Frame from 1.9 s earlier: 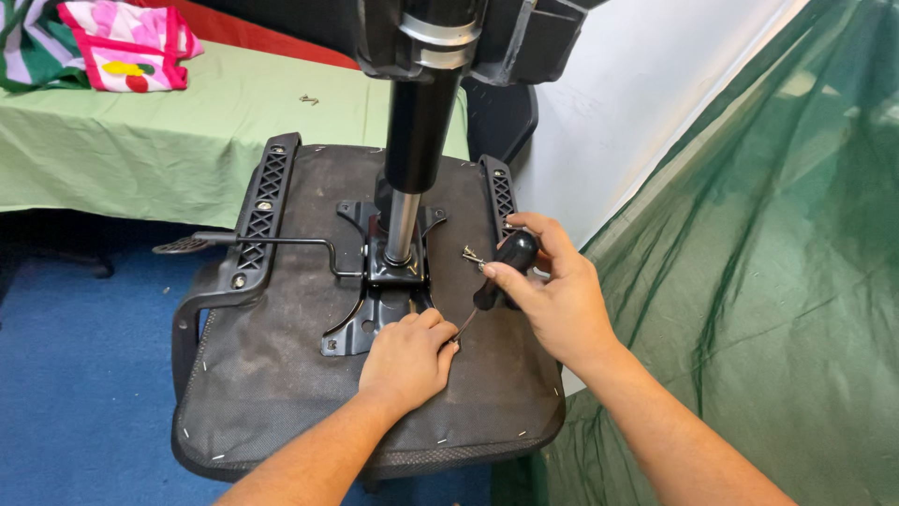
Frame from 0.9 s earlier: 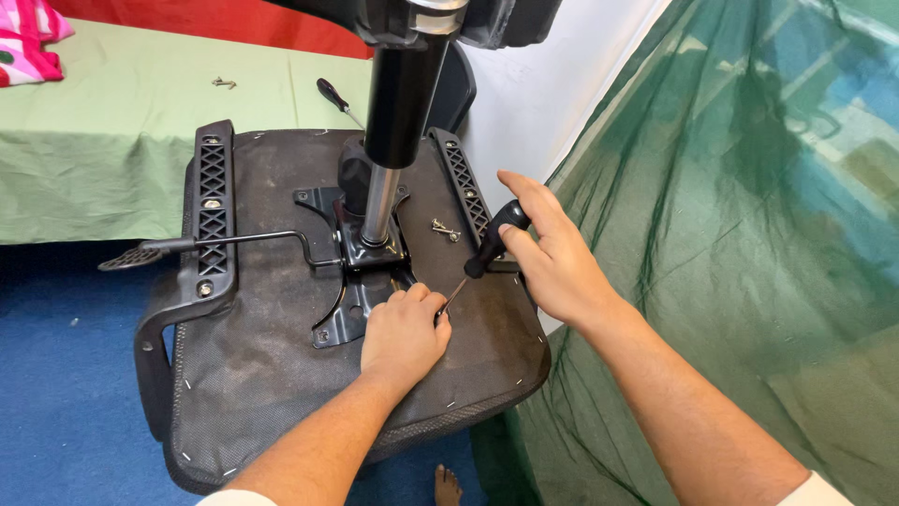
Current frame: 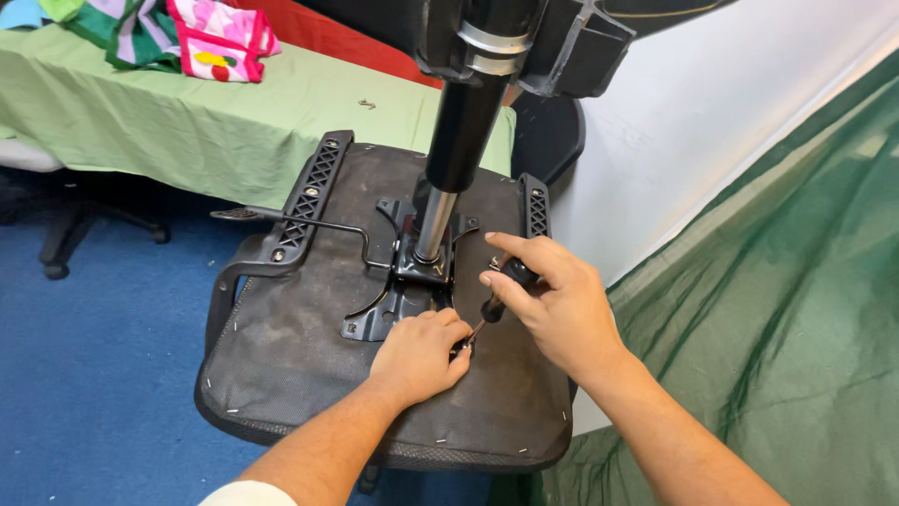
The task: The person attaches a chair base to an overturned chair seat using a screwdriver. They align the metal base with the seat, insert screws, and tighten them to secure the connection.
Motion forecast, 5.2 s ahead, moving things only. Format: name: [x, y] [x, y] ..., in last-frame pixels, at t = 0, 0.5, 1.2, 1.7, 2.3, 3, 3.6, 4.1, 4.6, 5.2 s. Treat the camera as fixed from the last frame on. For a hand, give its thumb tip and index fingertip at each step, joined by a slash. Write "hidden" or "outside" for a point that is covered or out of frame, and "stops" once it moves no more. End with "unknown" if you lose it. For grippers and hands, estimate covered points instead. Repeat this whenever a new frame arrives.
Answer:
black-handled screwdriver: [496, 302] [511, 307] [517, 314] [515, 315] [499, 314] [504, 309] [508, 311] [510, 306] [507, 297] [503, 295]
left hand: [466, 351]/[462, 338] [475, 360]/[467, 350] [476, 360]/[470, 352] [475, 353]/[465, 347] [467, 352]/[459, 342] [468, 355]/[460, 348] [504, 335]/[490, 316] [499, 332]/[494, 303] [510, 314]/[514, 294] [511, 312]/[507, 287]
right hand: [492, 280]/[494, 241] [512, 280]/[517, 254] [513, 291]/[527, 249] [527, 277]/[528, 220] [504, 285]/[502, 241] [507, 275]/[515, 247] [516, 269]/[537, 289] [514, 295]/[532, 285] [513, 280]/[509, 220] [504, 273]/[528, 253]

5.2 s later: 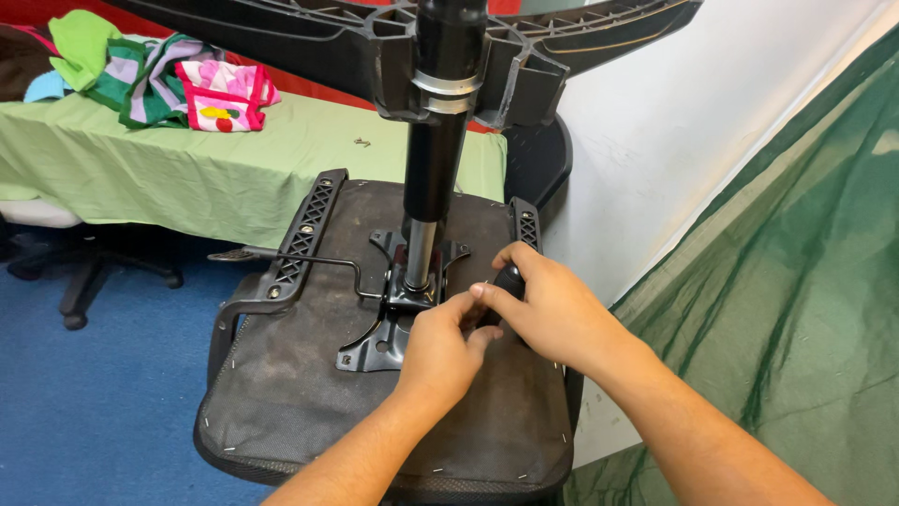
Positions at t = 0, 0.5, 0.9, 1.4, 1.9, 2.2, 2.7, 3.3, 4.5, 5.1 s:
left hand: [496, 331]/[491, 307] [508, 343]/[487, 316] [488, 331]/[489, 298] [500, 336]/[485, 308] [509, 346]/[493, 316] [496, 338]/[493, 307] [509, 341]/[490, 320] [508, 347]/[493, 315] [507, 349]/[502, 301] [501, 336]/[503, 303]
right hand: [485, 293]/[509, 272] [476, 304]/[504, 291] [492, 306]/[481, 254] [476, 307]/[508, 287] [486, 313]/[519, 293] [491, 307]/[500, 252] [485, 303]/[519, 285] [484, 301]/[505, 287] [495, 296]/[515, 297] [495, 298]/[508, 277]

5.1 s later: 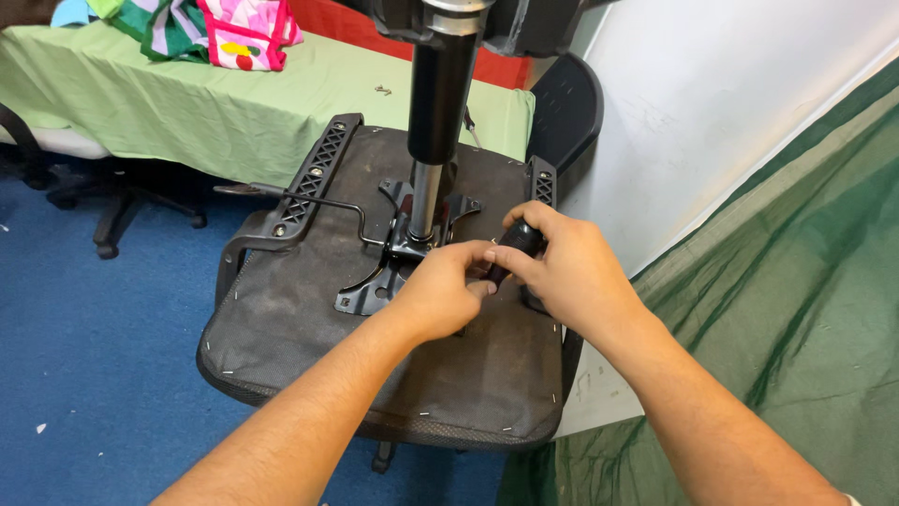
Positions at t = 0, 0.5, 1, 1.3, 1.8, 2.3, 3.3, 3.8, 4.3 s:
left hand: [501, 294]/[506, 262] [499, 297]/[499, 264] [506, 303]/[495, 267] [497, 300]/[503, 267] [505, 302]/[504, 266] [510, 307]/[501, 275] [490, 293]/[495, 257] [495, 297]/[490, 271] [504, 301]/[482, 274]
right hand: [495, 253]/[512, 233] [498, 256]/[496, 194] [495, 256]/[535, 255] [503, 267]/[515, 240] [503, 263]/[505, 207] [502, 261]/[528, 246] [489, 252]/[513, 237] [481, 249]/[490, 189] [481, 255]/[523, 241]

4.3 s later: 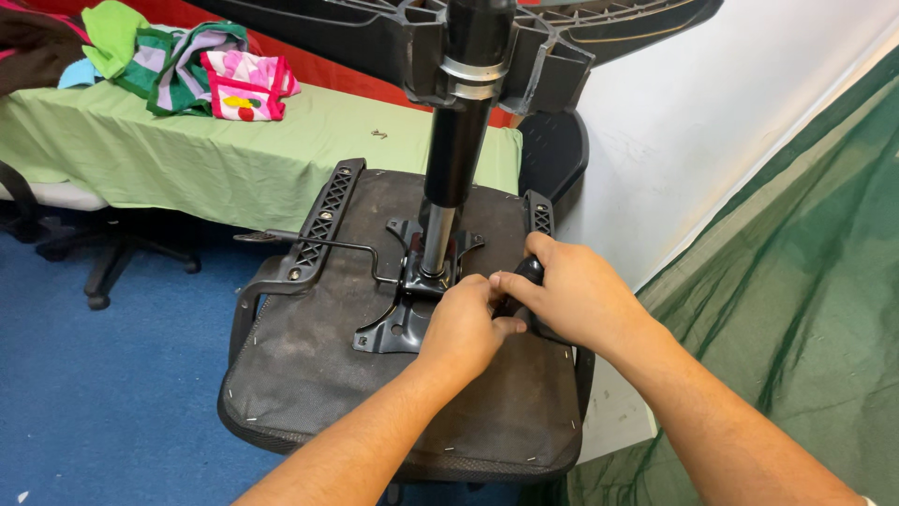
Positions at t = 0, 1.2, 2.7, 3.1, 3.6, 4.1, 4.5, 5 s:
left hand: [522, 325]/[498, 300] [511, 323]/[510, 298] [502, 317]/[518, 286] [515, 327]/[520, 291] [507, 319]/[510, 305] [516, 322]/[506, 305] [513, 318]/[512, 303] [523, 326]/[509, 286]
right hand: [500, 282]/[537, 267] [501, 296]/[524, 276] [518, 292]/[518, 265] [506, 287]/[526, 277] [513, 294]/[509, 262] [500, 284]/[523, 270] [512, 286]/[521, 253] [506, 286]/[532, 277]

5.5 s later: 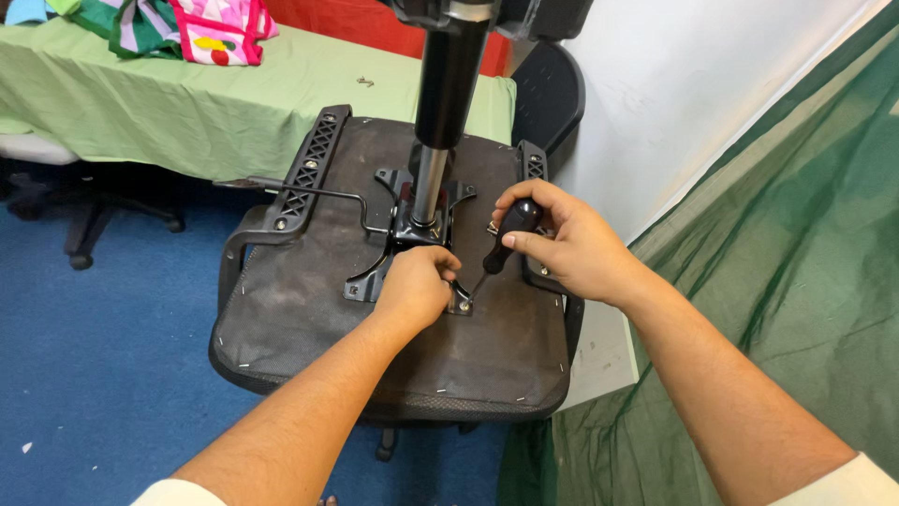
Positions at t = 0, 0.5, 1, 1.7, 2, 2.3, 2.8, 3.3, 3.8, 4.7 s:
left hand: [444, 284]/[456, 267] [464, 310]/[462, 303] [462, 310]/[461, 303] [464, 310]/[462, 303] [449, 301]/[458, 292] [489, 281]/[496, 252] [506, 267]/[496, 255] [507, 262]/[494, 244] [512, 254]/[491, 247] [513, 268]/[506, 256]
right hand: [506, 239]/[498, 208] [494, 233]/[501, 201] [490, 255]/[486, 224] [505, 236]/[506, 206] [506, 235]/[518, 206] [486, 238]/[507, 211] [498, 232]/[493, 198] [495, 229]/[500, 197] [504, 220]/[489, 184] [502, 229]/[497, 193]

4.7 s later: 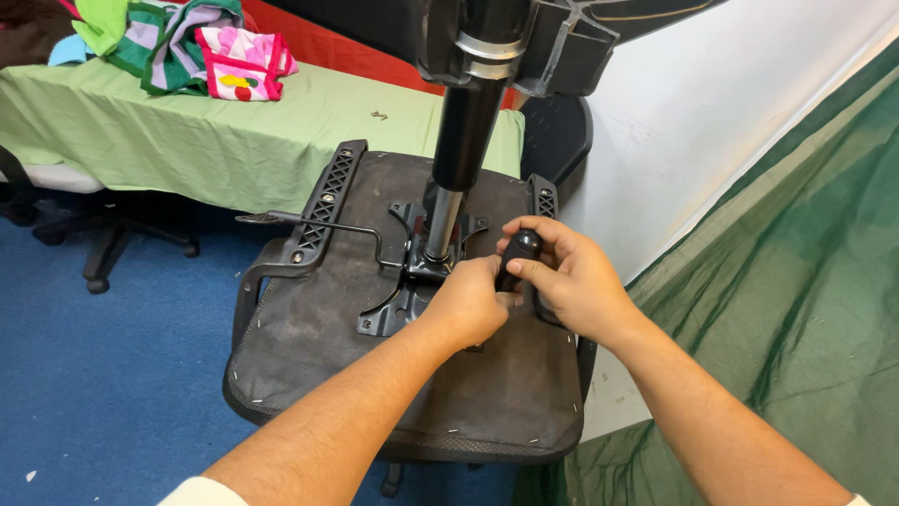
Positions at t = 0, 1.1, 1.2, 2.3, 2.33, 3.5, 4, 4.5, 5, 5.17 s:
black-handled screwdriver: [506, 281] [557, 339] [546, 352] [535, 398] [540, 397] [527, 380] [472, 397] [449, 389] [413, 386] [413, 386]
small silver screw: hidden hidden hidden hidden hidden [475, 322] [402, 344] [382, 329] [359, 318] [355, 316]
left hand: [520, 301]/[514, 289] [441, 337]/[456, 332] [437, 335]/[455, 332] [436, 336]/[460, 335] [436, 337]/[460, 336] [450, 346]/[459, 313] [401, 342]/[404, 338] [379, 336]/[384, 318] [348, 322]/[362, 308] [345, 318]/[357, 305]
right hand: [510, 264]/[504, 229] [577, 258]/[580, 270] [554, 272]/[556, 274] [507, 325]/[509, 335] [510, 320]/[511, 330] [480, 317]/[479, 317] [413, 338]/[410, 340] [393, 325]/[392, 330] [374, 314]/[377, 318] [369, 315]/[372, 321]

